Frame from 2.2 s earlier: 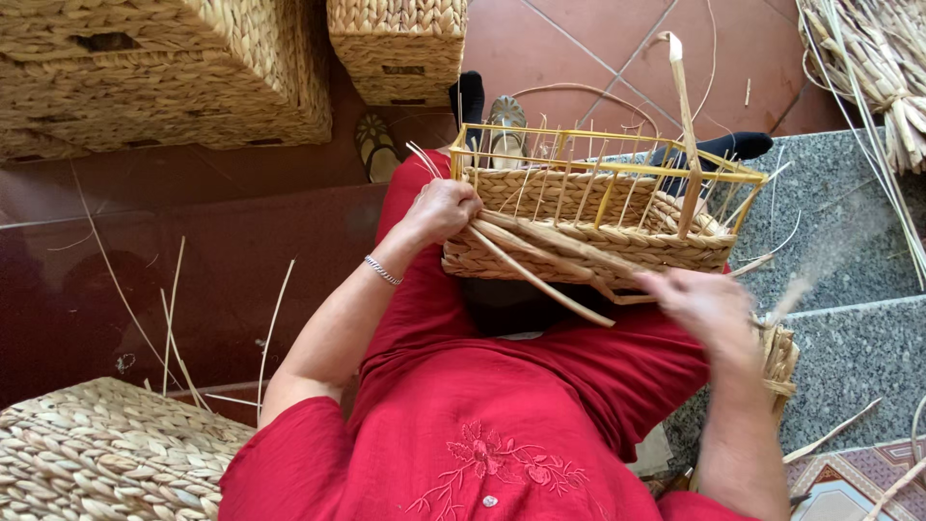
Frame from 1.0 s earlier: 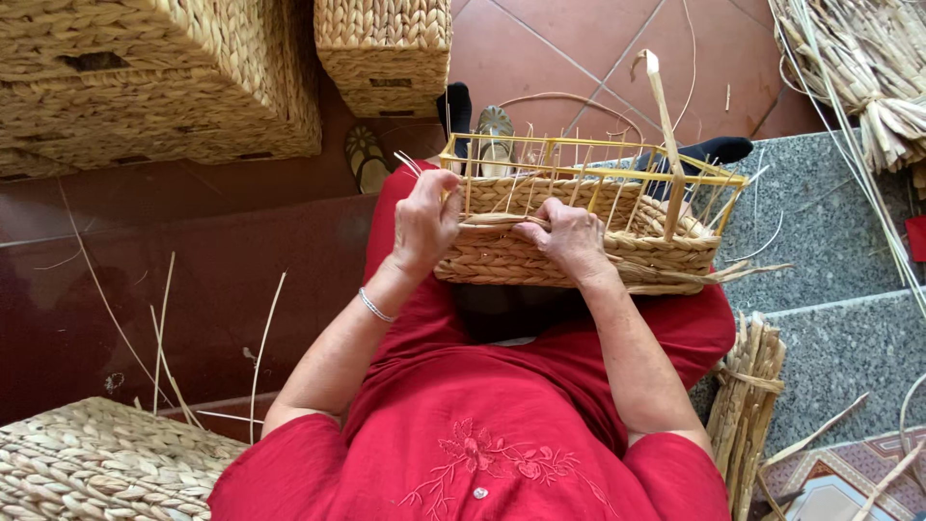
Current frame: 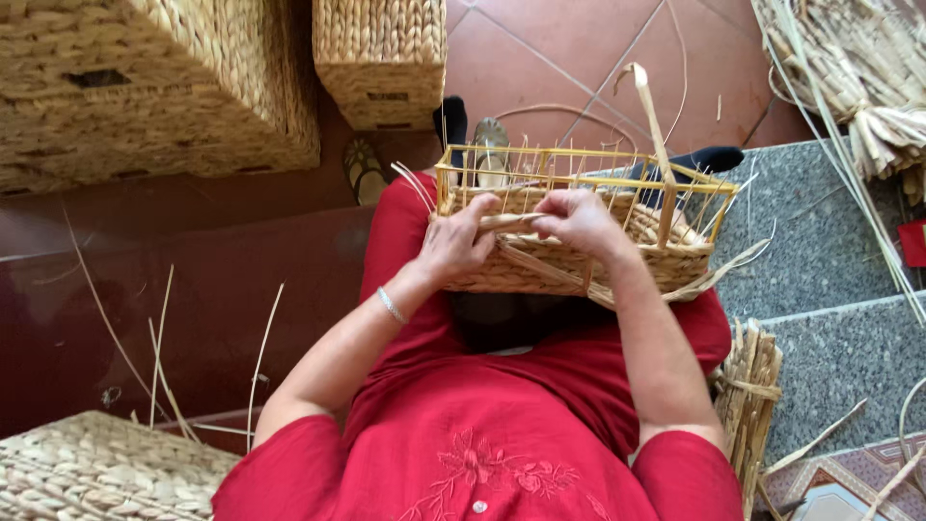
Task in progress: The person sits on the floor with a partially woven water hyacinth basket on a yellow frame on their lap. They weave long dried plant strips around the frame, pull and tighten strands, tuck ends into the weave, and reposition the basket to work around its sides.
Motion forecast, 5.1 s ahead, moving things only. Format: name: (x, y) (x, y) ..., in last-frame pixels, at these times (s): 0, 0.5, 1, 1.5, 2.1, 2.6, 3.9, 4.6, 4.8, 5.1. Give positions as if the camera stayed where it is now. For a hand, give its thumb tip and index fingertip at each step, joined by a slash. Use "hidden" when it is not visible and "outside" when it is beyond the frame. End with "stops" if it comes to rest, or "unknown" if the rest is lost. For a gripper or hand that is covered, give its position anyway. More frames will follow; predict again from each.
dried water hyacinth weaving strands: (538, 229) (528, 247) (545, 256) (539, 252) (532, 259) (562, 265) (545, 240) (542, 258) (563, 275) (579, 279)
left hand: (489, 236)/(493, 204) (466, 250)/(468, 235) (482, 216)/(471, 209) (482, 217)/(470, 201) (485, 236)/(480, 218) (480, 211)/(455, 185) (500, 231)/(498, 211) (502, 212)/(492, 203) (499, 212)/(488, 202) (491, 221)/(490, 178)
right hand: (536, 222)/(537, 215) (496, 224)/(523, 223) (581, 258)/(586, 268) (542, 271)/(553, 259) (527, 203)/(500, 197) (492, 208)/(505, 209) (538, 221)/(539, 210) (534, 256)/(551, 254) (610, 300)/(625, 297) (695, 313)/(731, 276)

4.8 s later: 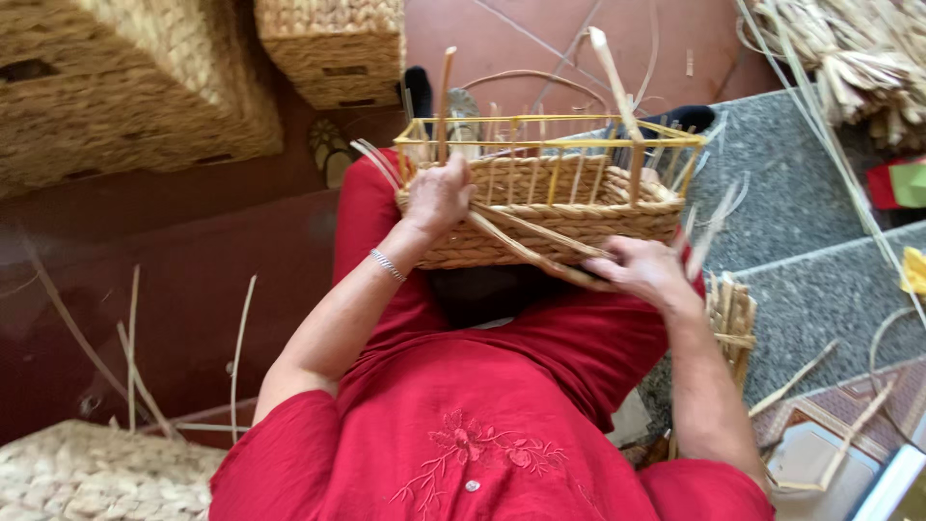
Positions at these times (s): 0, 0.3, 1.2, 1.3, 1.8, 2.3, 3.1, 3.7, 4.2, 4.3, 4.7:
dried water hyacinth weaving strands: (543, 243) (558, 246) (543, 215) (544, 212) (557, 224) (552, 226) (531, 212) (568, 219) (571, 209) (567, 208) (596, 216)
left hand: (474, 185)/(461, 174) (466, 194)/(461, 149) (491, 239)/(481, 216) (497, 208)/(491, 194) (477, 211)/(476, 204) (489, 185)/(484, 162) (405, 201)/(404, 197) (495, 195)/(496, 191) (508, 227)/(500, 215) (511, 207)/(505, 197) (491, 221)/(495, 217)
right hand: (590, 265)/(605, 261) (673, 271)/(706, 231) (535, 179)/(544, 178) (548, 180)/(556, 183) (495, 199)/(519, 198) (578, 229)/(608, 236) (534, 219)/(544, 216) (530, 225)/(544, 221) (527, 191)/(534, 181) (540, 189)/(546, 182) (507, 195)/(533, 187)

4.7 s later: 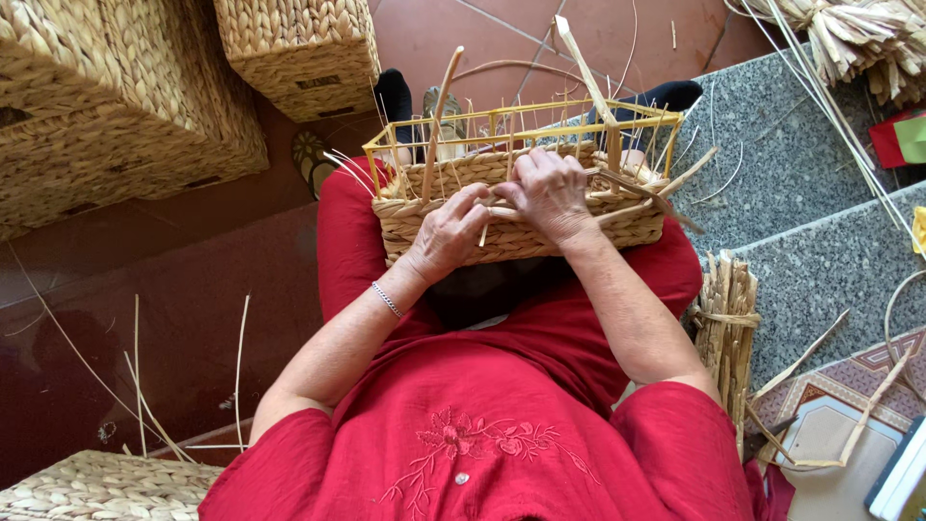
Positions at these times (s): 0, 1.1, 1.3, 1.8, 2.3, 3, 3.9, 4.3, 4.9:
dried water hyacinth weaving strands: (586, 203) (583, 209) (607, 154) (570, 185) (585, 174) (575, 213) (610, 191) (553, 153) (556, 188)
left hand: (480, 217)/(483, 213) (488, 220)/(503, 198) (498, 202)/(498, 193) (489, 185)/(482, 170) (498, 203)/(505, 193) (497, 189)/(490, 159) (511, 205)/(514, 194) (504, 181)/(508, 163) (519, 208)/(521, 185)
right hand: (495, 189)/(520, 179) (557, 219)/(569, 209) (566, 179)/(565, 174) (510, 193)/(508, 183) (515, 186)/(539, 175) (594, 207)/(621, 211) (693, 186)/(723, 178) (533, 164)/(528, 152) (553, 165)/(542, 151)

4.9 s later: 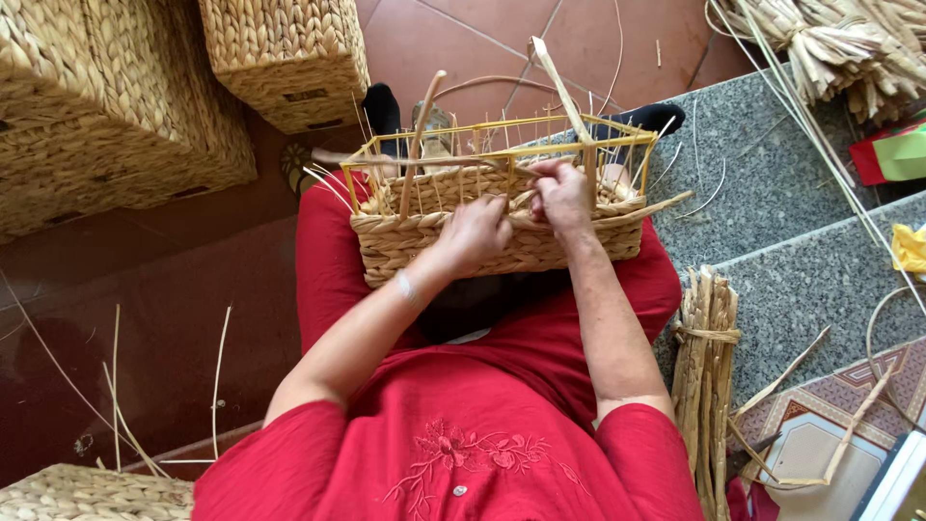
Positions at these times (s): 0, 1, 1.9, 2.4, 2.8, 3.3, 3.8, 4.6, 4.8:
partly woven basket on yellow frame: (499, 200) (505, 189) (494, 185) (488, 182) (482, 186) (483, 186) (484, 185) (481, 188) (468, 186)
dried water hyacinth weaving strands: (543, 203) (556, 221) (558, 234) (544, 220) (587, 240) (571, 243) (572, 209) (560, 237) (556, 254)
left hand: (506, 222)/(508, 199) (366, 155)/(363, 166) (353, 161)/(348, 169) (473, 211)/(487, 188) (502, 199)/(507, 191) (507, 215)/(509, 207) (515, 245)/(516, 217) (508, 195)/(505, 175) (494, 192)/(494, 149)
right hand: (540, 179)/(529, 166) (592, 208)/(583, 229) (595, 223)/(587, 236) (561, 202)/(563, 210) (692, 259)/(673, 252) (554, 265)/(564, 251) (562, 189)/(569, 193) (548, 235)/(564, 239) (594, 265)/(617, 285)

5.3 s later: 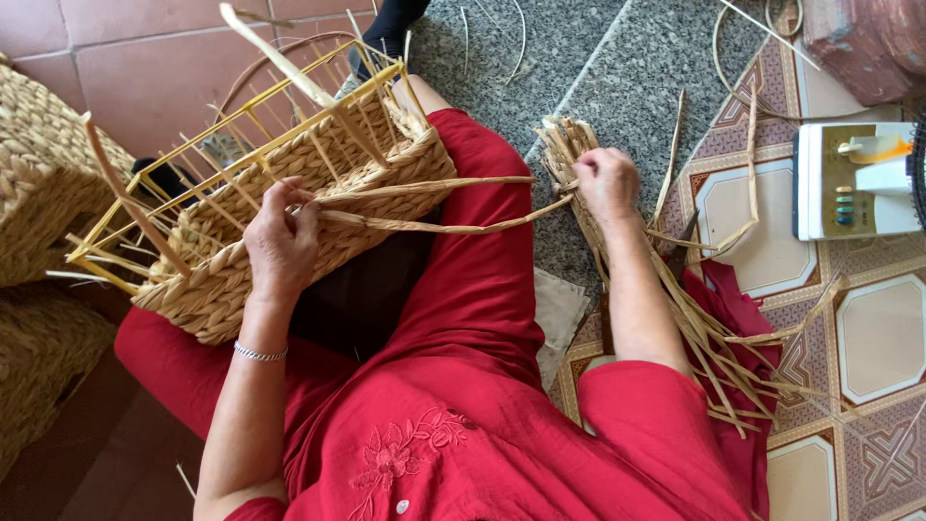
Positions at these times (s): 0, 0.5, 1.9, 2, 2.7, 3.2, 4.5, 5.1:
partly woven basket on yellow frame: (272, 200) (269, 203) (309, 185) (306, 184) (313, 183) stops
dried water hyacinth weaving strands: (420, 207) (415, 203) (442, 173) (416, 183) (432, 173) (437, 167) (423, 154) (437, 164)
long dried water hyacinth strip: (637, 246) (647, 262) (570, 148) (570, 135) (547, 154) (553, 151) (533, 182) (529, 206)
left hand: (312, 203)/(298, 181) (304, 218)/(284, 190) (374, 228)/(356, 214) (342, 208)/(323, 188) (356, 211)/(349, 211) (349, 162)/(335, 152) (370, 174)/(364, 160) (369, 152)/(358, 146)
right hand: (576, 153)/(580, 155) (596, 211)/(599, 215) (408, 202)/(413, 198) (415, 167)/(422, 164) (364, 185)/(380, 171) (386, 176)/(383, 162) (399, 147)/(409, 132) (421, 167)/(442, 155)

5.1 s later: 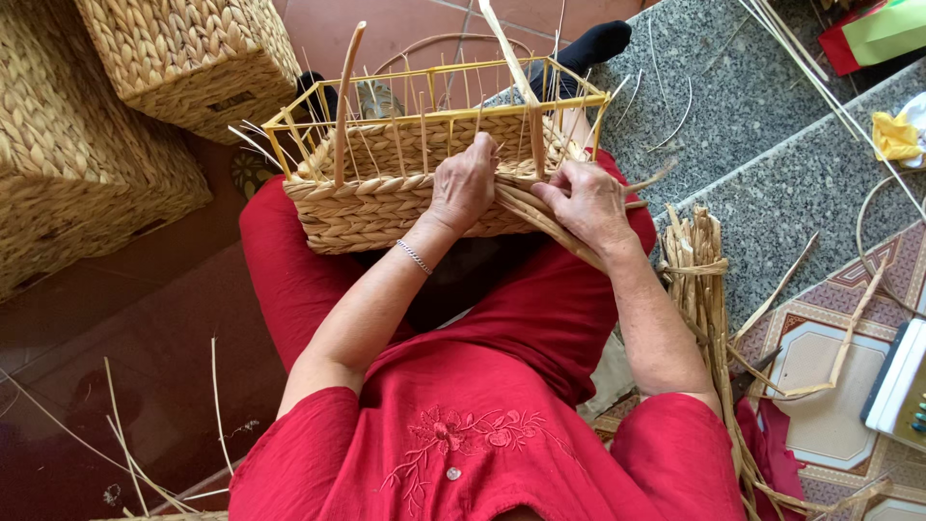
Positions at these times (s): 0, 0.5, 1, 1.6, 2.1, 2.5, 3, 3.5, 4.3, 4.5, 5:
partly woven basket on yellow frame: (440, 161) (439, 160) (436, 161) (432, 161) (430, 160) (429, 163) (430, 160) (430, 162) (426, 162) stops
dried water hyacinth weaving strands: (550, 195) (557, 192) (552, 187) (556, 189) (547, 191) (551, 188) (570, 182) (521, 147) (515, 118) (510, 110) (615, 144)
long dried water hyacinth strip: (615, 272) (644, 266) (697, 209) (694, 197) (683, 181) (687, 202) (708, 200) (689, 190) (694, 231) (695, 223) (701, 224)
left hand: (495, 157)/(490, 148) (497, 163)/(503, 149) (512, 201)/(523, 155) (507, 180)/(516, 156) (501, 169)/(498, 162) (510, 161)/(497, 114) (520, 195)/(530, 173) (513, 163)/(502, 151) (515, 148)/(494, 141) (513, 147)/(495, 139) (531, 165)/(524, 160)
right hand: (535, 191)/(558, 190) (554, 232)/(570, 218) (546, 172)/(553, 169) (563, 147)/(567, 148) (520, 181)/(545, 174) (548, 211)/(569, 198) (597, 190)/(603, 177) (525, 150)/(544, 120) (544, 156)/(541, 138) (576, 150)/(576, 145) (552, 167)/(564, 133)

